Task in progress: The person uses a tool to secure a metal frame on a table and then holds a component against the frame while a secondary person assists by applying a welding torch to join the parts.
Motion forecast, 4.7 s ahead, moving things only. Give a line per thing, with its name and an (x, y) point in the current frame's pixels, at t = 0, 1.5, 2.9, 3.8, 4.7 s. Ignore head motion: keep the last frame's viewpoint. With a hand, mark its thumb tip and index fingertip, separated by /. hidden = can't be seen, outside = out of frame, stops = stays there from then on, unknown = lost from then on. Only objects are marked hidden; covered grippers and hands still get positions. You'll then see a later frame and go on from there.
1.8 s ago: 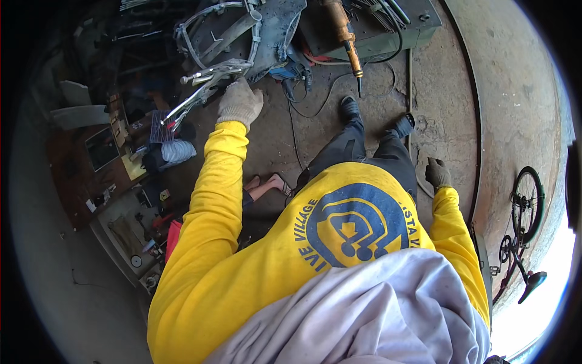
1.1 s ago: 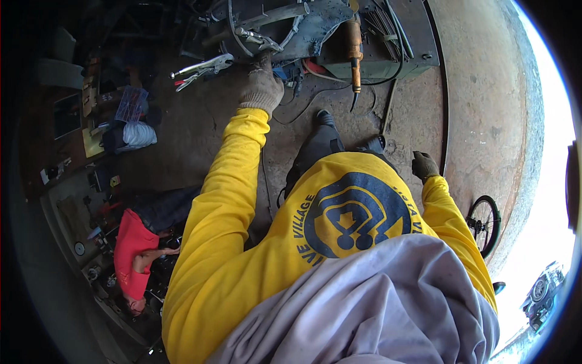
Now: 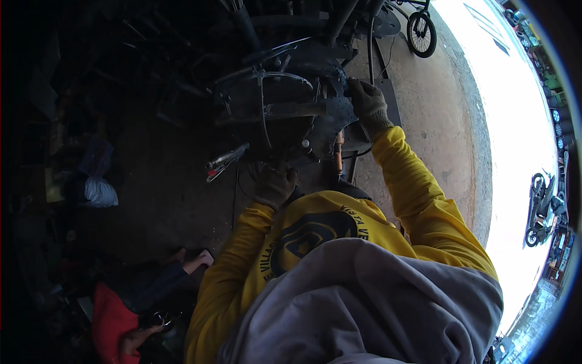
left hand: (295, 172)/(286, 150) (298, 181)/(287, 168) (300, 171)/(287, 159) (298, 174)/(285, 165) (299, 175)/(282, 161)
right hand: (350, 79)/(345, 91) (270, 65)/(274, 59) (262, 68)/(266, 67) (263, 79)/(259, 81) (257, 62)/(252, 61)

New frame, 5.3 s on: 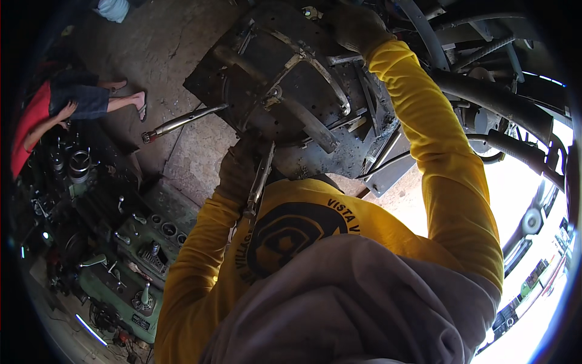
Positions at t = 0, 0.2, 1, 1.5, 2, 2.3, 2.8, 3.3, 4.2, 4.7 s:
steel open-end wrench: (324, 15) (322, 16) (325, 13) (342, 21) stops
right hand: (338, 22)/(336, 17) (334, 21)/(332, 17) (333, 16)/(330, 11) (289, 73)/(281, 61) (281, 83)/(273, 71) (282, 83)/(273, 71) (280, 82)/(273, 70) (295, 41)/(286, 26) unknown

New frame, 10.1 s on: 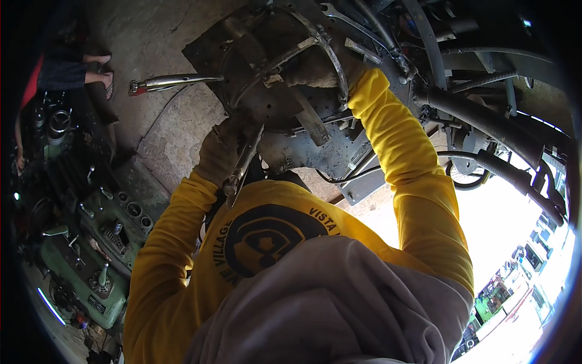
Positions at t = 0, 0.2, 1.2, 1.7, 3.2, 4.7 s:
left hand: (245, 137)/(248, 119) (245, 137)/(249, 119) (244, 135)/(247, 117) (241, 134)/(244, 114) (251, 132)/(253, 112) (256, 127)/(257, 110)
right hand: (280, 82)/(272, 65) (282, 76)/(270, 60) (301, 43)/(292, 29) (373, 25)/(383, 13) (381, 32)/(381, 30) (520, 156)/(527, 155)

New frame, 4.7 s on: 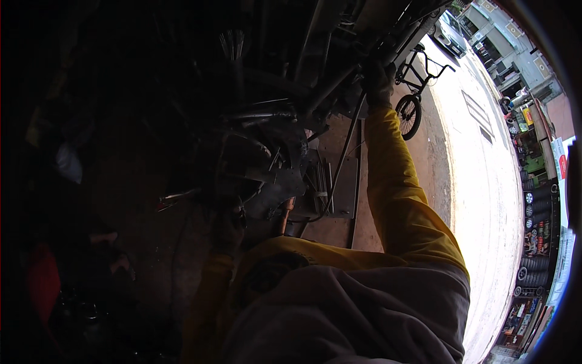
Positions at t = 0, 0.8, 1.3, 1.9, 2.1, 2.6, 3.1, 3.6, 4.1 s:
left hand: (238, 213)/(231, 204) (237, 219)/(230, 210) (238, 215)/(231, 207) (238, 214)/(233, 208) (240, 215)/(234, 209) (242, 214)/(235, 201) (239, 221)/(232, 211) (241, 226)/(229, 219) (234, 243)/(227, 234)
right hand: (368, 61)/(372, 55) (389, 56)/(389, 51) (357, 49)/(375, 41) (335, 58)/(367, 58) (338, 68)/(376, 74) (296, 139)/(306, 124) (259, 108)/(255, 98) (252, 108)/(247, 103) (255, 108)/(248, 107)

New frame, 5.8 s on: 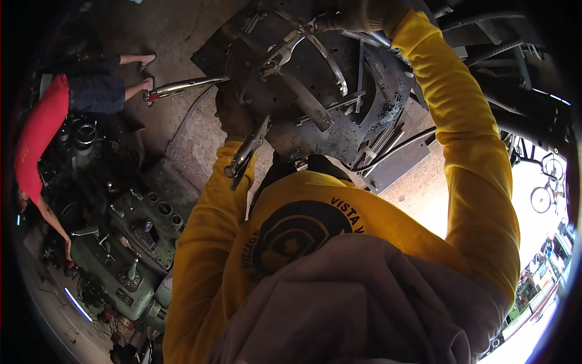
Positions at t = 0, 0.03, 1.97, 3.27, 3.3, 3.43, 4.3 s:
silver locking pliers: (293, 44) (292, 44) (280, 45) (297, 37) (296, 35) (290, 35) (324, 42)
left hand: (253, 90)/(240, 75) (244, 87)/(240, 75) (221, 114)/(223, 108) (236, 82)/(241, 77) (236, 82)/(241, 77) (235, 81)/(239, 77) (244, 86)/(240, 76)
right hand: (312, 23)/outside (314, 24)/(298, 2) (299, 24)/(298, 15) (323, 19)/outside (321, 17)/outside (305, 13)/outside (351, 49)/(352, 37)

